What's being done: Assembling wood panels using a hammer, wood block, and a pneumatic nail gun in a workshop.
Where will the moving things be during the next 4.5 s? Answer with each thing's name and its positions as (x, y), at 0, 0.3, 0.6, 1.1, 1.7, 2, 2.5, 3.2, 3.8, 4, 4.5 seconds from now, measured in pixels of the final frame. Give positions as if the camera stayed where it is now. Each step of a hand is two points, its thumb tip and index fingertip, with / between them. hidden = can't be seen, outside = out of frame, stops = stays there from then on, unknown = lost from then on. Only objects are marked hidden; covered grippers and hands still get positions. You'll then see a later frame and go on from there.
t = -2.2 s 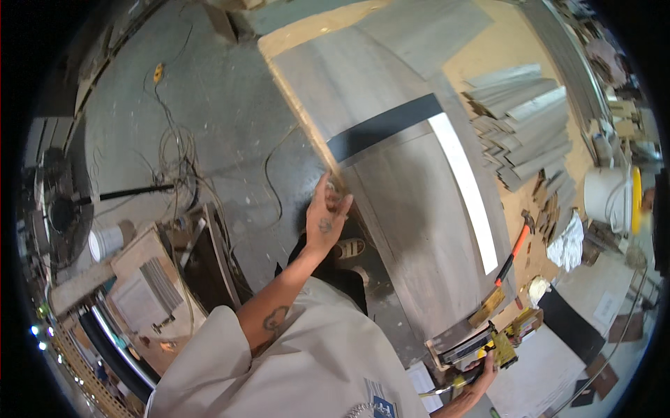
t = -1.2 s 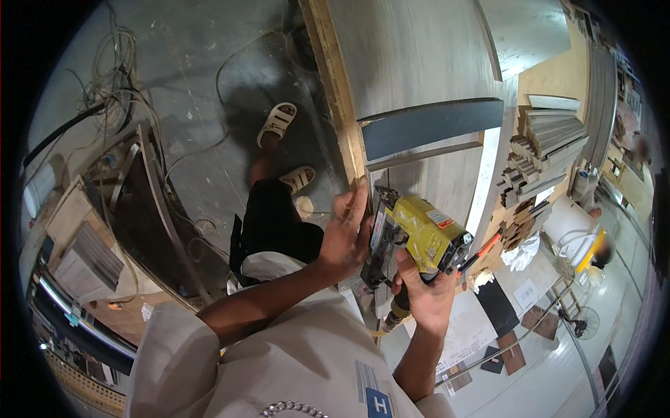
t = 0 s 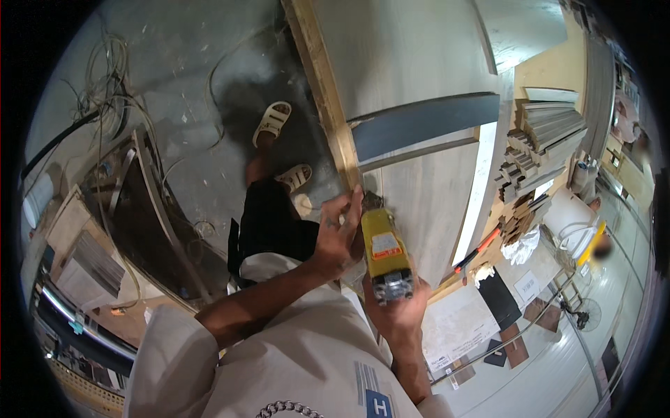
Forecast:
yellow pneumatic nail gun: (384, 249) (417, 233) (419, 227) (436, 304) (437, 296) (432, 302) stops
grey framed wood panel: (419, 209) (426, 184) (427, 180) (421, 221) (383, 209) (405, 237) (433, 267) (458, 302) (435, 269) (428, 267) (471, 307)
orange-handled claw hammer: (479, 247) (479, 247) (479, 247) (479, 247) (479, 247) (479, 247) (479, 247) (479, 247) (485, 245) (482, 226) (542, 299)
left hand: (363, 232)/(359, 191) (369, 227)/(362, 189) (368, 227)/(359, 185) (359, 171)/(347, 149) (332, 126)/(317, 100) (348, 156)/(336, 119) (414, 213)/(424, 169) (518, 228)/(512, 189) (509, 219)/(521, 158) (500, 215)/(509, 150) (504, 274)/(506, 197)
right hand: (370, 282)/(388, 248) (391, 256)/(402, 241) (405, 241)/(408, 239) (425, 306)/(422, 308) (426, 294)/(432, 299) (380, 293)/(396, 296) (401, 329)/(405, 325) (431, 340)/(429, 335) (461, 257)/(460, 258) (466, 231)/(470, 232) (519, 313)/(517, 305)

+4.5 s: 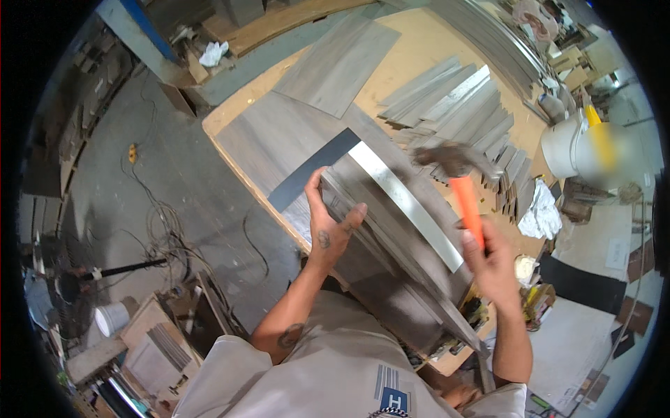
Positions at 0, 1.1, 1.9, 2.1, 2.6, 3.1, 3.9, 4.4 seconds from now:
grey framed wood panel: (398, 261) (373, 246) (399, 267) (410, 269) (411, 270) (418, 285) (388, 292) (404, 272)
orange-handled claw hammer: (466, 199) (409, 213) (521, 335) (504, 342) (508, 347) (517, 393) (458, 365) (453, 372)
left hand: (369, 207)/(325, 168) (376, 214)/(335, 172) (349, 176)/(337, 167) (355, 172)/(318, 153) (452, 325)/(469, 318) (466, 339)/(484, 345) (293, 203)/(281, 178) (306, 170)/(303, 159)
right hand: (463, 234)/(461, 231) (412, 250)/(422, 246) (500, 339)/(504, 336) (492, 340)/(495, 330) (488, 337)/(494, 332) (515, 382)/(515, 369) (456, 354)/(448, 352) (436, 361)/(440, 365)

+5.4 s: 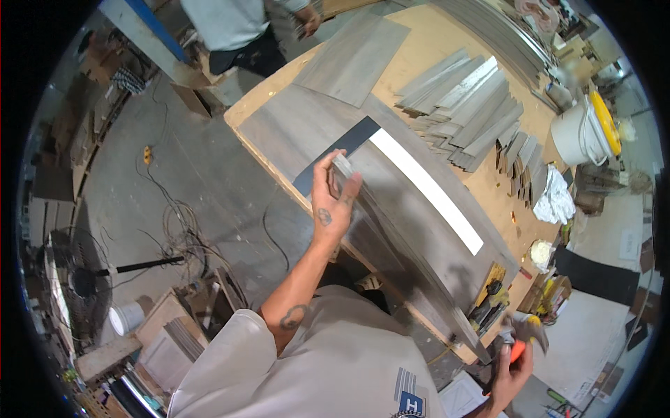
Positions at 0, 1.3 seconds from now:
grey framed wood panel: (398, 256) (381, 243)
orange-handled claw hammer: (517, 349) (406, 173)
left hand: (361, 175)/(342, 154) (372, 197)/(347, 164)
right hand: (505, 352)/(518, 342) (397, 181)/(406, 168)

